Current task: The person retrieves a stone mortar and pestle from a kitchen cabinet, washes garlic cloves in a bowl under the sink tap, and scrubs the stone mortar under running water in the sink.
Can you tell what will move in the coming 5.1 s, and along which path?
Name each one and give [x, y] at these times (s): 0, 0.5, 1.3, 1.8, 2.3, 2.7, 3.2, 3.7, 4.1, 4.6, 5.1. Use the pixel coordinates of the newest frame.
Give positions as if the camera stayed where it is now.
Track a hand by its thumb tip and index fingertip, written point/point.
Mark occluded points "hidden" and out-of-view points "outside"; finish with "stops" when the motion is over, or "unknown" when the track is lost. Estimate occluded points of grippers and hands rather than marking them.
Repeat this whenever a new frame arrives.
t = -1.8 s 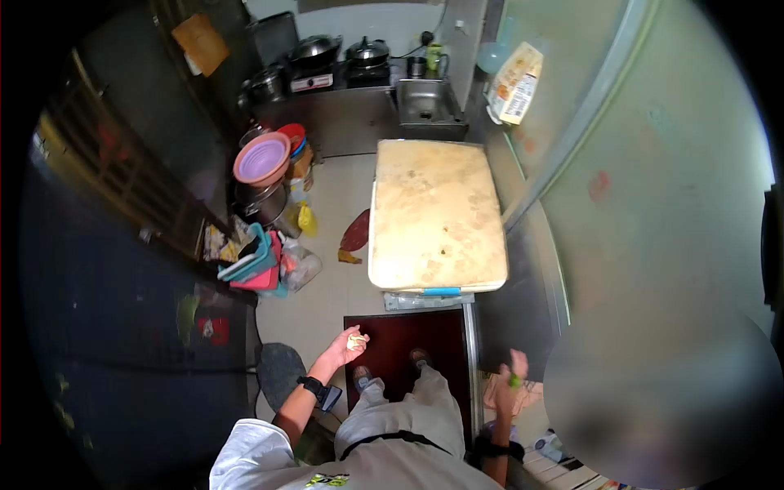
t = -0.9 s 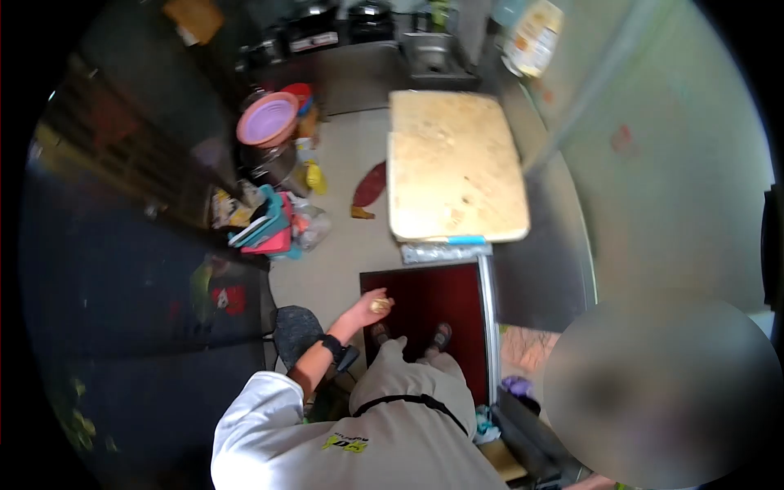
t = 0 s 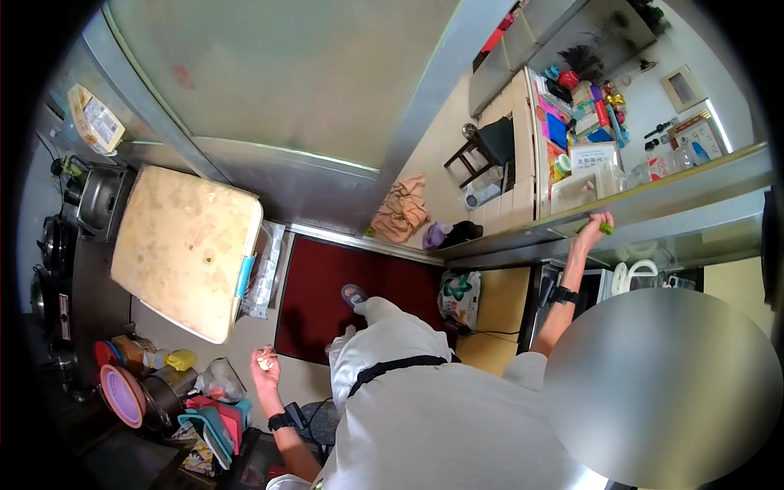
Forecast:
peeled garlic cloves: [266, 361] [263, 338] [262, 417] [192, 412] [134, 303] [137, 245] [132, 242] [132, 242] hidden hidden hidden
green chili pepper: [603, 228] [579, 216] [443, 180] [185, 333] [156, 284] [150, 247] stops
frosted glass sliding door: [619, 220] [596, 201] [494, 185] [513, 166] [513, 166] [513, 166] [513, 166] hidden hidden hidden hidden
left hand: [255, 349]/[257, 357] [253, 326]/[255, 335] [252, 412]/[259, 418] [182, 403]/[188, 405] [126, 290]/[133, 293] [133, 244]/[140, 243] [103, 275]/[107, 276] [82, 308]/[84, 312] [84, 294]/[85, 293] [101, 265]/[106, 265] [107, 261]/[111, 260]
right hand: [594, 214]/[605, 212] [572, 199]/[578, 196] [412, 166]/[438, 142] [176, 346]/[174, 343] [151, 298]/[153, 290] [143, 257]/[148, 249] [129, 267]/[130, 252] [83, 277]/[85, 272] [93, 258]/[96, 258] [96, 244]/[97, 241] [94, 244]/[96, 238]

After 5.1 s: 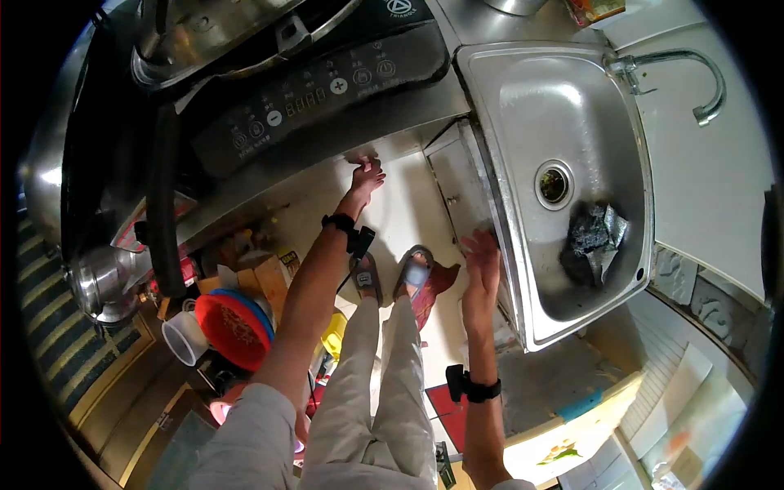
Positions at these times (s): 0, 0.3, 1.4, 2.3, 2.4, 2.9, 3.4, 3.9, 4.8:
stainless steel cabinet door: [312, 178] [320, 176] [337, 252] [305, 299] [308, 302] [295, 315] [281, 319] [254, 293] [254, 293]
kitchen knife: hidden hidden hidden hidden hidden [353, 358] [360, 355] [367, 352] [408, 165]
left hand: [373, 158]/[380, 162] [378, 164]/[379, 167] [369, 276]/[376, 271] [360, 369]/[377, 366] [368, 378]/[377, 372] [343, 400]/[354, 391] [340, 419]/[347, 410] [374, 365]/[380, 359] [367, 243]/[375, 238]
right hand: [477, 257]/[484, 233] [476, 257]/[484, 234] [470, 306]/[480, 289] [383, 367]/[387, 358] [376, 367]/[380, 360] [329, 419]/[333, 410] [316, 422]/[316, 409] [323, 409]/[319, 399] [408, 176]/[409, 181]

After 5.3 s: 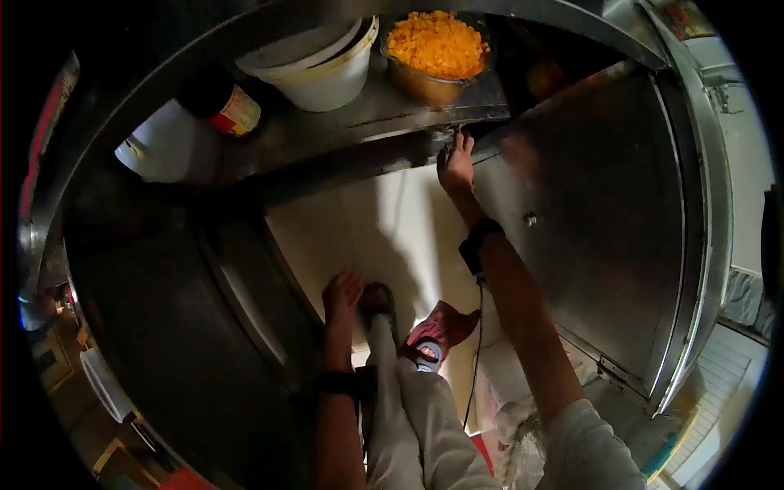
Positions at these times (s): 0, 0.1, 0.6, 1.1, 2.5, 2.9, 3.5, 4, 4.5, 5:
left hand: [339, 273]/[347, 271] [335, 270]/[343, 269] [323, 261]/[333, 254] [329, 259]/[339, 254] unknown
right hand: [445, 151]/[458, 130] [445, 149]/[455, 126] [442, 129]/[444, 122] [427, 171]/[426, 169] unknown

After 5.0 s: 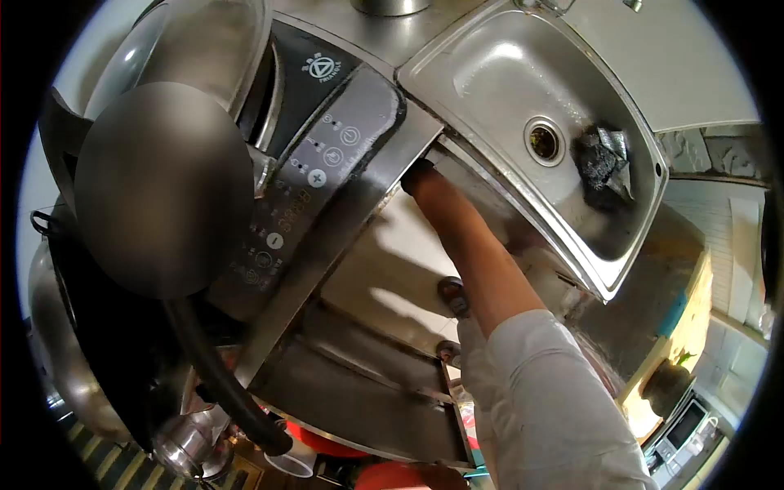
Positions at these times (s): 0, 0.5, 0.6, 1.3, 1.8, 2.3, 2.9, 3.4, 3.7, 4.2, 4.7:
stainless steel cabinet door: [361, 392] [361, 392] [361, 392] [363, 404] [406, 450] [464, 460] stops
stone pestle: hidden hidden hidden [411, 191] [573, 387] [675, 421] [736, 380] [723, 370] hidden [687, 440] [671, 398]
left hand: [407, 424]/[371, 419] [413, 429]/[377, 424] [415, 431]/[379, 427] [446, 454]/[413, 453] [465, 427]/[455, 411] [484, 439]/[481, 424] [591, 424]/[580, 401] [642, 216]/[626, 203] [673, 213]/[662, 208] unknown
right hand: [393, 150]/[395, 143] [392, 152]/[395, 146] [391, 154]/[395, 148] [426, 211]/[421, 211] [584, 408]/[565, 407] [673, 437]/[660, 437] [725, 410]/[719, 400] [712, 404]/[710, 386] unknown

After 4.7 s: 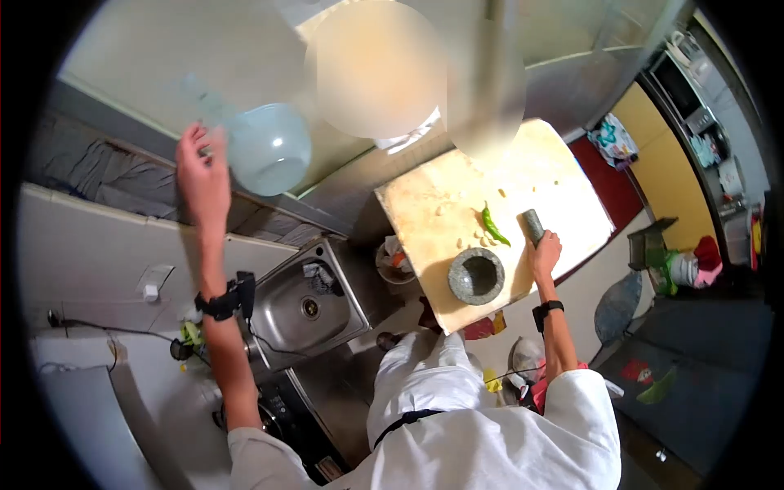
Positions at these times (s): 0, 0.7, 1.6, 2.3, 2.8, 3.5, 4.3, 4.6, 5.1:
peeled garlic cloves: [474, 233] [474, 233] [474, 233] [474, 233] [480, 227] [421, 247] [419, 248] [422, 243] [425, 241]
stone pestle: [534, 229] [527, 236] [511, 234] stops
light blue plastic water scoop: [267, 147] [268, 146] [405, 236] [423, 245] stops
left hand: [218, 131]/[201, 124] [216, 96]/[210, 116] [351, 252]/[349, 238] [370, 265]/[378, 258] [374, 269]/[380, 262] stops
right hand: [532, 242]/[544, 235] [530, 247]/[545, 228] [501, 243]/[502, 233] [484, 245]/[478, 230] [490, 233]/[486, 223] [467, 229]/[464, 221] [464, 228]/[464, 227] [478, 248]/[473, 244] [472, 227]/[470, 220]

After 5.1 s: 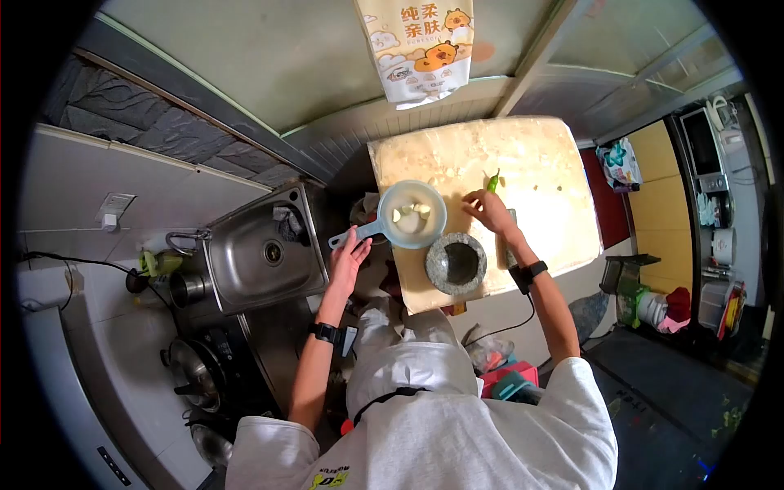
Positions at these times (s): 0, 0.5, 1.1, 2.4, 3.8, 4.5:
peeled garlic cloves: [410, 212] [409, 215] [409, 216] [418, 213] [413, 215] [384, 214]
light blue plastic water scoop: [412, 214] [412, 215] [412, 214] [417, 211] [415, 211] [389, 209]
left hand: [351, 233]/[358, 227] [353, 234]/[358, 228] [354, 235]/[358, 229] [358, 232]/[363, 226] [358, 234]/[364, 227] [325, 242]/[336, 232]
right hand: [465, 210]/[464, 202] [451, 200]/[446, 203] [439, 188]/[433, 180] [497, 189]/[497, 175] [495, 191]/[501, 188] [511, 214]/[510, 208]

